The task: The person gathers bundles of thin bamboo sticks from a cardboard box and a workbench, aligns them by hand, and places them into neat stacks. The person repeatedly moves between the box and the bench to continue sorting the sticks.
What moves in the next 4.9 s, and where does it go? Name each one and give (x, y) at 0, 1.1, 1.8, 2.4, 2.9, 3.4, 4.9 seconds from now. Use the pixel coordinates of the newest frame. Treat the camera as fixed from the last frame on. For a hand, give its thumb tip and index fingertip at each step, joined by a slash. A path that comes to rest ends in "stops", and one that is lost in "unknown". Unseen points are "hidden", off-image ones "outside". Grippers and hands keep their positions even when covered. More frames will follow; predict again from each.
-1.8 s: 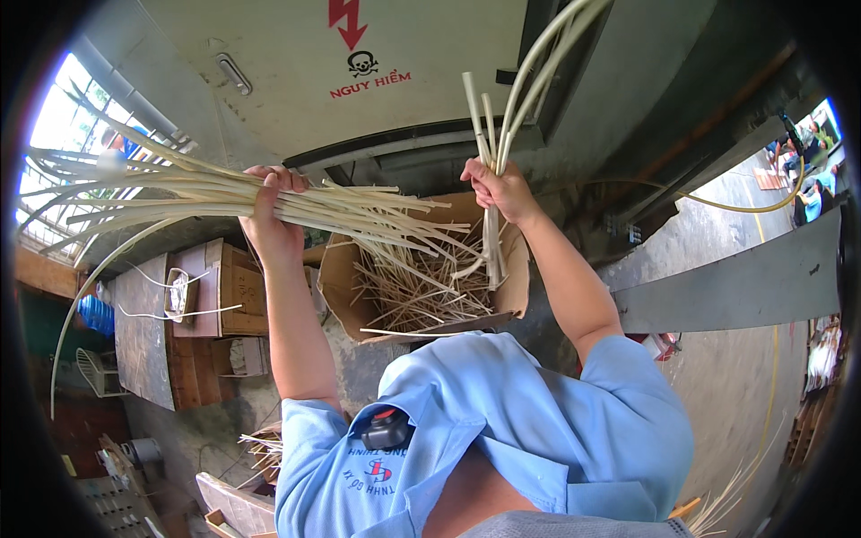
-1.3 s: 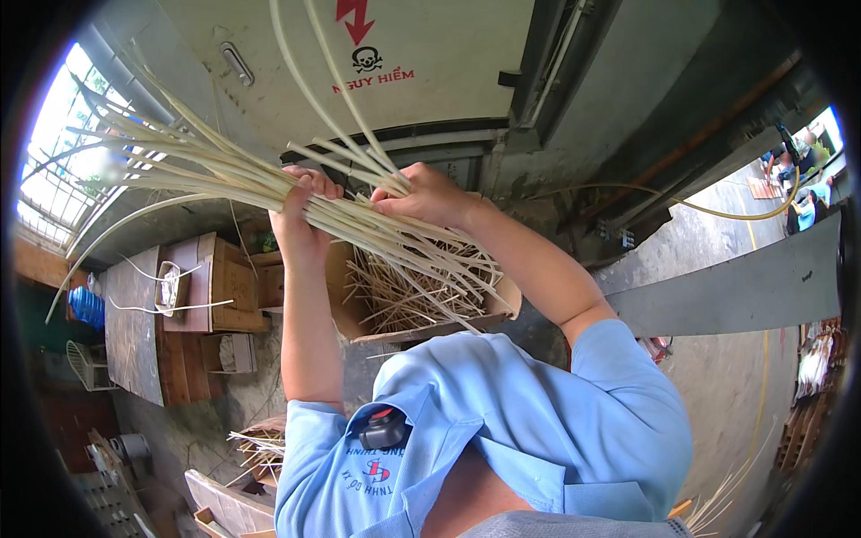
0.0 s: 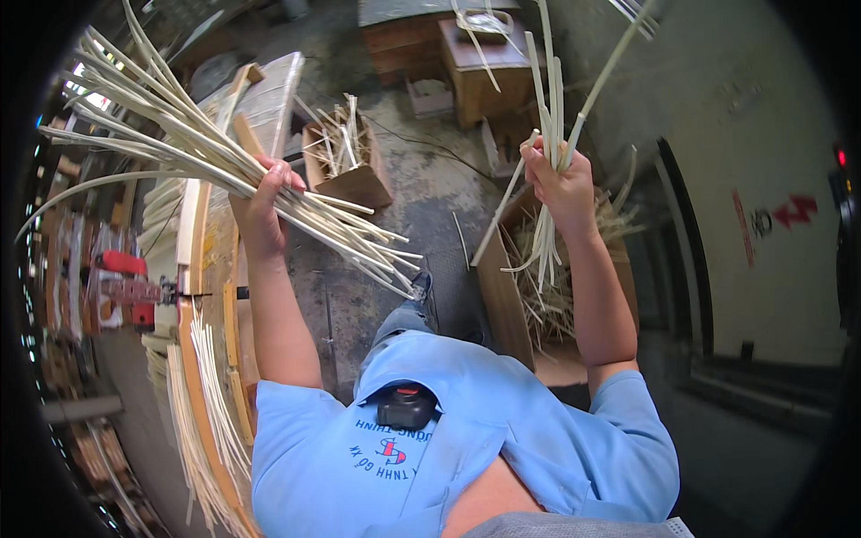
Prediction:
large bundle of bamboo sticks: (235, 172) (127, 198) (77, 253) (86, 372) (97, 359) (97, 362) (146, 354)
small bundle of bamboo sticks: (554, 148) (251, 40) hidden hidden hidden hidden hidden
left hand: (278, 166)/(273, 166) (154, 176)/(150, 179) (107, 223)/(95, 247) (101, 336)/(91, 349) (93, 323)/(89, 330) (92, 319)/(92, 318) (159, 305)/(144, 318)
right hand: (526, 147)/(524, 151) (237, 42)/(246, 50) (52, 235)/(56, 258) (65, 354)/(69, 363) (152, 339)/(144, 347) (151, 332)/(140, 347) (197, 322)/(177, 325)

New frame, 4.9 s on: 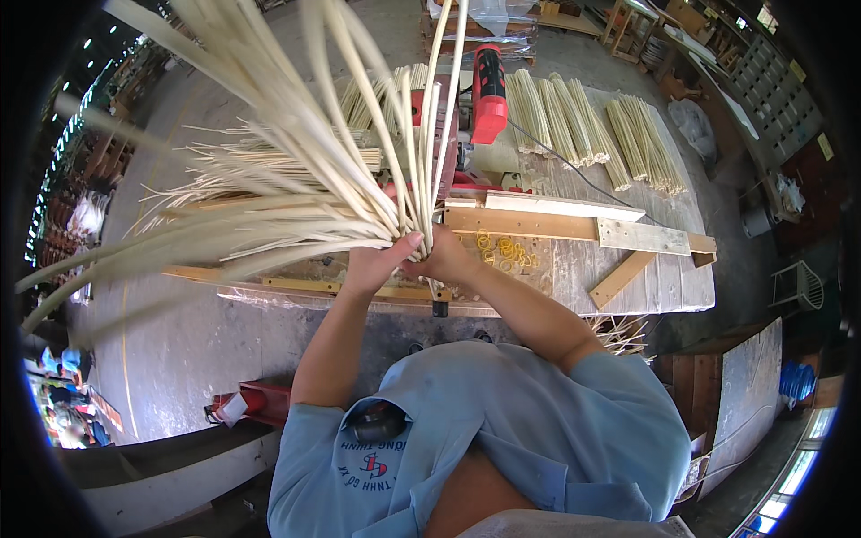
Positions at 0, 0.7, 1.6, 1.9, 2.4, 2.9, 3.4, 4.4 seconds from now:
large bundle of bamboo sticks: (343, 182) (333, 183) (341, 183) (283, 180) (280, 199) (291, 201) (300, 210) (271, 234)
small bundle of bamboo sticks: hidden hidden hidden hidden hidden hidden (377, 190) (516, 153)
left hand: (415, 236)/(395, 185) (404, 229)/(385, 184) (412, 236)/(396, 196) (356, 208)/(351, 173) (316, 211)/(337, 197) (329, 216)/(331, 196) (338, 220)/(334, 206) (302, 227)/(304, 212)
right hand: (398, 272)/(395, 224) (404, 276)/(399, 225) (404, 275)/(400, 229) (389, 262)/(400, 233) (367, 270)/(365, 239) (378, 257)/(376, 238) (374, 242)/(374, 229) (492, 175)/(488, 179)

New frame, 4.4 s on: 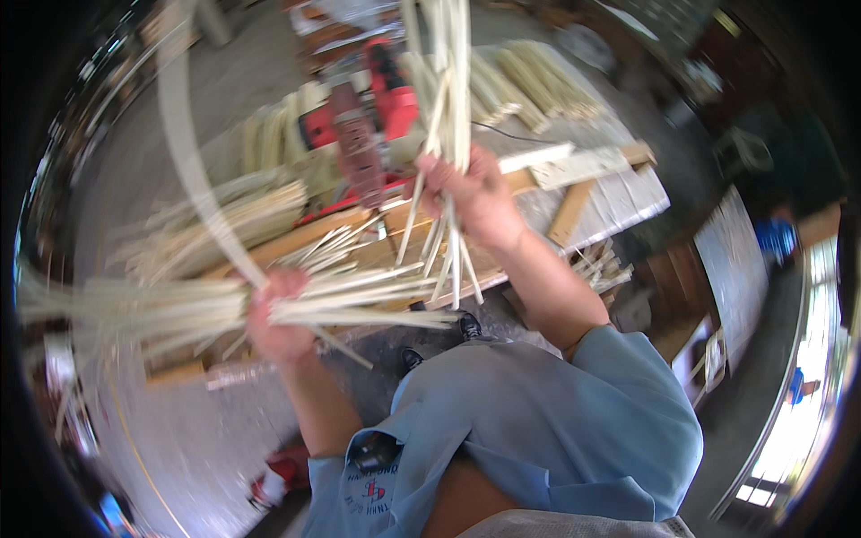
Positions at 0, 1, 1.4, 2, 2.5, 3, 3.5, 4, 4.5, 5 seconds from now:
large bundle of bamboo sticks: (235, 307) (614, 184) (592, 158) (564, 116) (573, 132) (577, 139) (664, 127) (693, 165) (752, 156) (586, 108)
small bundle of bamboo sticks: (447, 134) (655, 277) (681, 257) hidden hidden hidden hidden hidden hidden hidden
left hand: (263, 286)/(258, 271) (618, 190)/(611, 178) (609, 180)/(600, 169) (605, 160)/(573, 145) (586, 151)/(564, 139) (582, 191)/(560, 151) (550, 180)/(545, 161) (552, 202)/(545, 180) (534, 158)/(518, 161) (585, 135)/(566, 136)
right hand: (430, 164)/(427, 169) (634, 279)/(633, 282) (656, 262)/(649, 255) (547, 262)/(544, 211) (563, 239)/(549, 218) (581, 222)/(576, 213) (676, 206)/(679, 201) (719, 224)/(726, 217) (705, 198)/(702, 193) (556, 209)/(548, 171)

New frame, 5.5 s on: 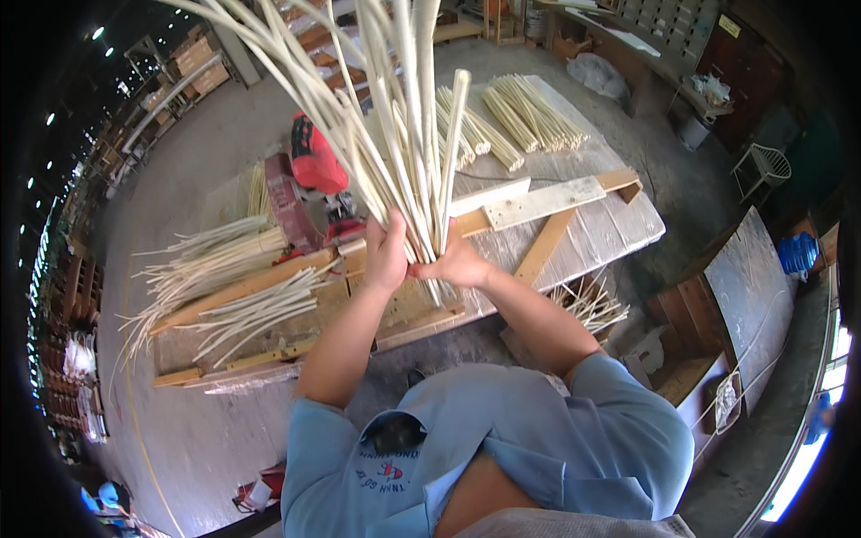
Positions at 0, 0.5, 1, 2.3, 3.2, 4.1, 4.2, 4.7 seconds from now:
large bundle of bamboo sticks: (397, 155) (384, 160) (342, 154) (479, 165) (576, 201) (681, 226) (689, 243) (700, 274)
single bamboo stick: hidden hidden hidden hidden (546, 205) (474, 251) (504, 263) (595, 331)
left hand: (394, 207)/(409, 184) (423, 241)/(408, 212) (376, 219)/(384, 194) (450, 190)/(448, 190) (522, 154)/(516, 157) (454, 244)/(450, 244) (494, 257)/(491, 258) (576, 345)/(568, 348)
right hand: (409, 270)/(407, 243) (410, 275)/(410, 252) (407, 277)/(406, 253) (454, 264)/(450, 246) (553, 287)/(551, 274) (635, 279)/(637, 273) (643, 289)/(645, 284) (651, 328)/(651, 317)

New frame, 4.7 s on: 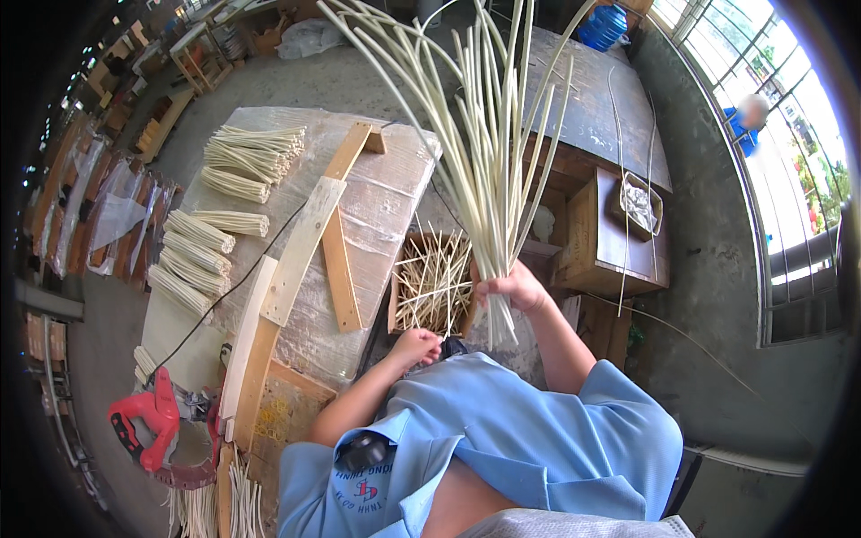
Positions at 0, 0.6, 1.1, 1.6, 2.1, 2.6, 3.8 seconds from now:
large bundle of bamboo sticks: (491, 182) (409, 187) (379, 185) (346, 208) (335, 230) (365, 203) (337, 199)
pair of bamboo sticks: hidden hidden hidden hidden (217, 262) (263, 393) (250, 390)
left hand: (440, 332)/(437, 338) (417, 221)/(398, 209) (391, 219)/(373, 201) (338, 220)/(338, 223) (159, 261)/(170, 266) (242, 431)/(244, 430) (225, 427)/(227, 423)
right hand: (480, 290)/(473, 273) (437, 310)/(427, 296) (421, 308)/(413, 296) (399, 307)/(391, 293) (398, 316)/(393, 306) (405, 293)/(398, 283) (382, 300)/(380, 293)

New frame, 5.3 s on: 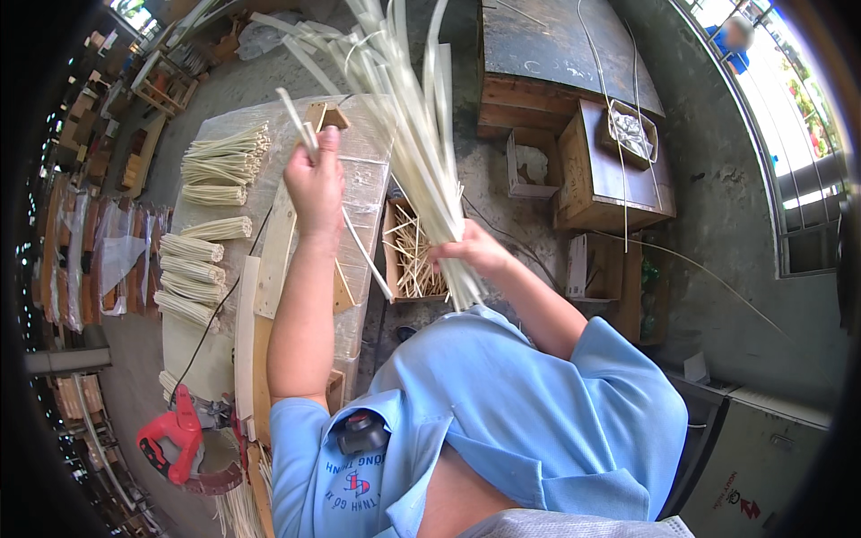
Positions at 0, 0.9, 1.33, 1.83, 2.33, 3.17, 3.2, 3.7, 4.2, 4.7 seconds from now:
large bundle of bamboo sticks: (420, 155) (555, 151) (342, 185) (246, 484) outside (298, 522) (300, 524) stops
single bamboo stick: (336, 199) (458, 232) hidden hidden hidden hidden hidden hidden hidden hidden
left hand: (330, 132)/(336, 140) (464, 208)/(451, 202) (373, 224)/(358, 202) (263, 510)/(260, 478) outside (294, 513)/(301, 506) (295, 513)/(303, 506) (294, 517)/(294, 501) (289, 514)/(286, 504) (294, 517)/(289, 505)
right hand: (436, 255)/(432, 242) (533, 257)/(526, 241) (398, 298)/(392, 286) (361, 492)/(348, 489) outside (301, 483)/(281, 482) (300, 483)/(280, 481) (303, 487)/(285, 482) (309, 494)/(287, 488) (316, 501)/(294, 492)

